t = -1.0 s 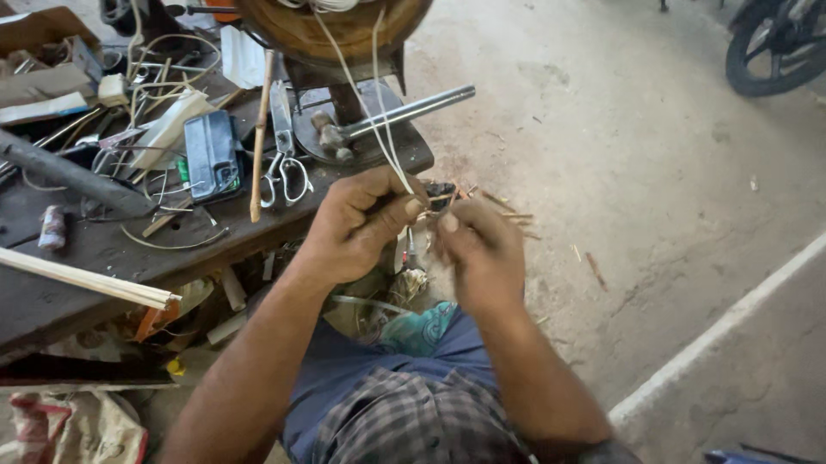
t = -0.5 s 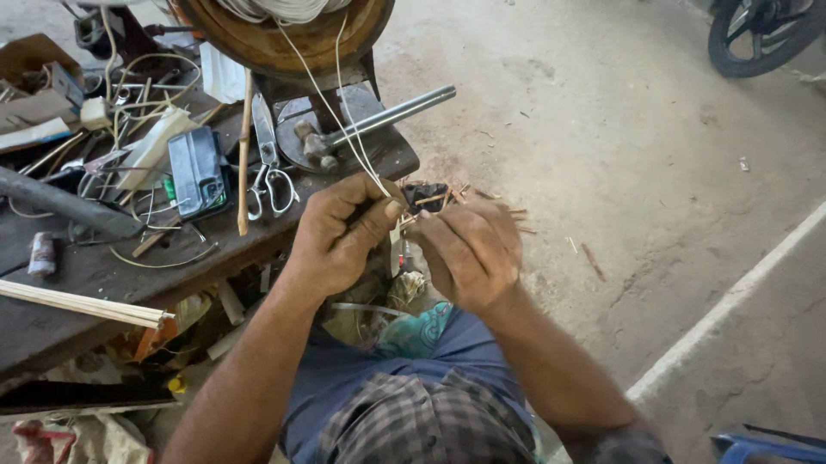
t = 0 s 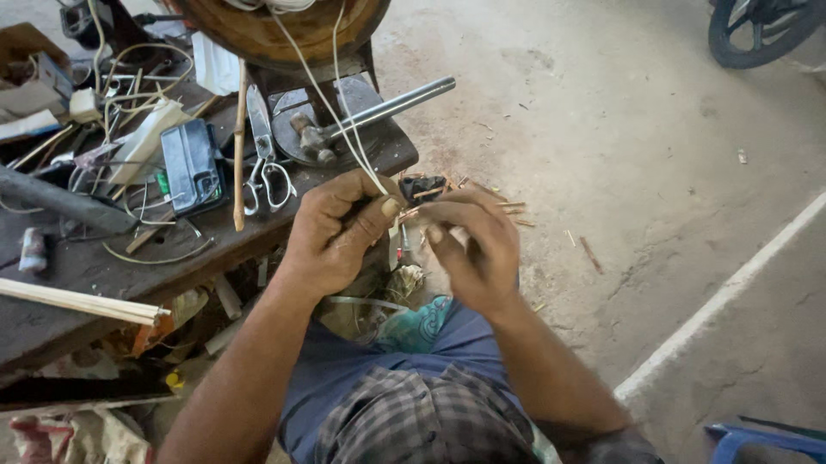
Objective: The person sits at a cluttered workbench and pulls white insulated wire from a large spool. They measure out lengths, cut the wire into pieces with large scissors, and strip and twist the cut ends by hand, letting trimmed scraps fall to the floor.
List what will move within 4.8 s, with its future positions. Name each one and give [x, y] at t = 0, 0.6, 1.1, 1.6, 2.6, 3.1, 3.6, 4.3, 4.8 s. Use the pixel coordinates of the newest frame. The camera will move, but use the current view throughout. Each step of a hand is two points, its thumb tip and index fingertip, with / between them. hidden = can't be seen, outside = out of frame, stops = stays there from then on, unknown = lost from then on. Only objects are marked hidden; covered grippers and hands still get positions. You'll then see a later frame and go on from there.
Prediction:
pair of white insulated wires: [369, 171] [369, 173] [362, 175] [343, 178] [335, 182] [354, 174] [368, 180] [364, 182] [370, 174]
left hand: [393, 203]/[398, 209] [390, 204]/[393, 214] [381, 209]/[386, 212] [358, 219]/[367, 216] [359, 216]/[364, 212] [378, 211]/[382, 211] [390, 208]/[384, 221] [387, 212]/[382, 224] [386, 208]/[382, 216]
right hand: [435, 224]/[431, 212] [419, 234]/[418, 225] [406, 234]/[414, 226] [408, 247]/[417, 237] [399, 263]/[408, 252] [416, 258]/[425, 247] [421, 243]/[442, 241] [415, 253]/[434, 237] [429, 255]/[424, 249]

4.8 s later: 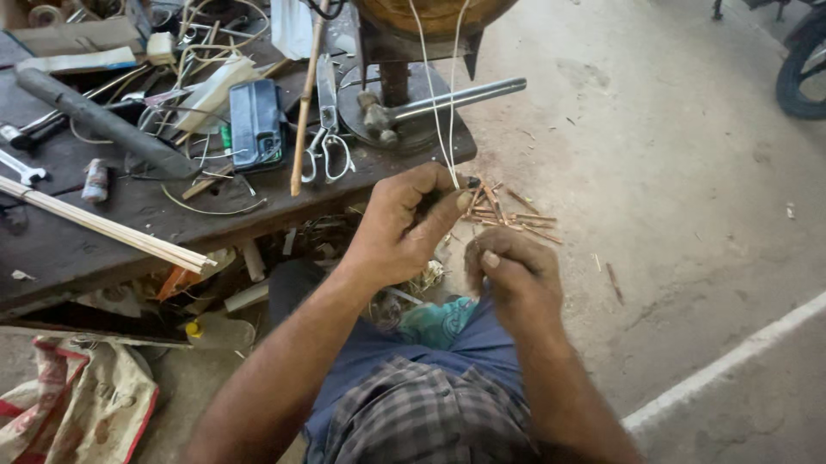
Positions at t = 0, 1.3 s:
pair of white insulated wires: [450, 162] [483, 153]
left hand: [464, 199]/[456, 206] outside/[470, 45]
right hand: [492, 254]/[487, 248] [502, 220]/[505, 244]

